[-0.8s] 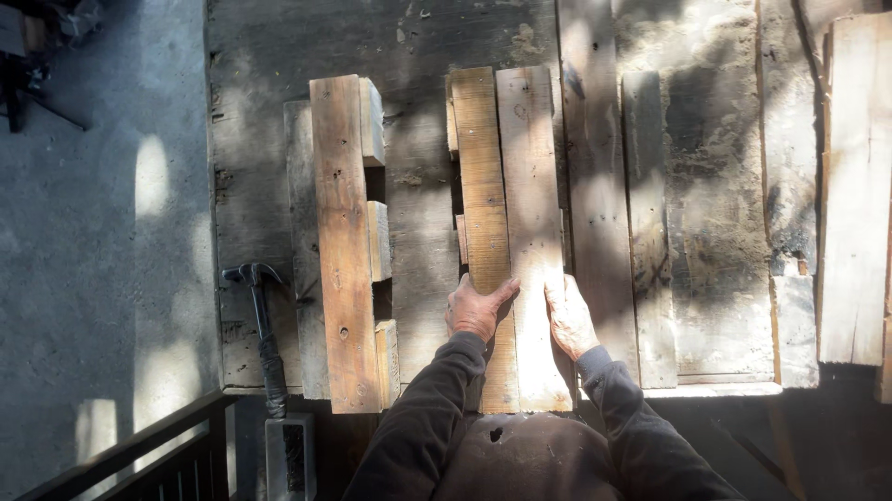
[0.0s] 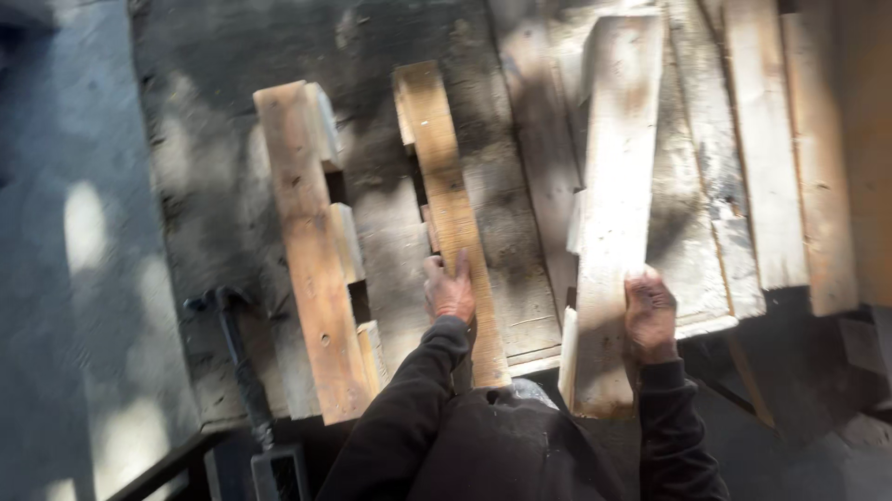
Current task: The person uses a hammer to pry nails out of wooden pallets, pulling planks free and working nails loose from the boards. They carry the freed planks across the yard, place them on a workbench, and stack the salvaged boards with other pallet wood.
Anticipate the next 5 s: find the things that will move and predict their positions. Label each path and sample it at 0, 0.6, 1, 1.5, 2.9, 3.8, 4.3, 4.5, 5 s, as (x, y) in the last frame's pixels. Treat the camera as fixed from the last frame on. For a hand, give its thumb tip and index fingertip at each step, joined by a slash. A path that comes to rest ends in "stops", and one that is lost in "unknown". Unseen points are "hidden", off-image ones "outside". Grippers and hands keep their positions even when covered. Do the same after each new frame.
wide pale pallet plank with blocks: (613, 216) (622, 188) (698, 171) (744, 149) (652, 234) (683, 198) stops
narrow yellow-brown pallet plank with blocks: (450, 223) (450, 223) (450, 223) (450, 223) (450, 223) (450, 223) (426, 221) (469, 212) (490, 209)
left hand: (464, 253)/(443, 263) (459, 267)/(425, 261) (453, 273)/(417, 272) (477, 270)/(444, 241) (582, 200)/(585, 212) (537, 269)/(536, 250) (434, 295)/(414, 275) (482, 288)/(461, 268) (508, 282)/(509, 268)
right hand: (630, 274)/(624, 268) (604, 196)/(595, 193) (705, 94)/(690, 91) (699, 291)/(731, 269) (633, 371)/(666, 362) (647, 348)/(680, 330) (443, 288)/(446, 263) (491, 265)/(490, 249) (504, 262)/(503, 253)

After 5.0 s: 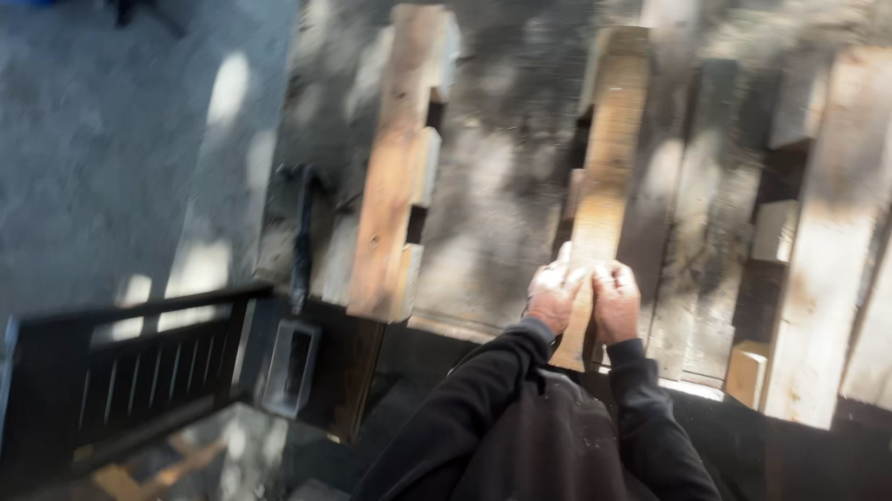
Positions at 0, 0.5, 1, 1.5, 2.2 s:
narrow yellow-brown pallet plank with blocks: (602, 198) (582, 211) stops
reddish-brown pallet plank with blocks: (396, 164) (396, 164) (412, 176) (427, 155) (422, 158)
left hand: (588, 279)/(594, 266) (341, 263)/(331, 250) (372, 323)/(375, 303) (376, 323)/(371, 299) (363, 303)/(355, 279)
right hand: (595, 254)/(597, 246) (551, 271)/(563, 254) (341, 256)/(354, 225) (362, 258)/(382, 232) (357, 253)/(380, 208)

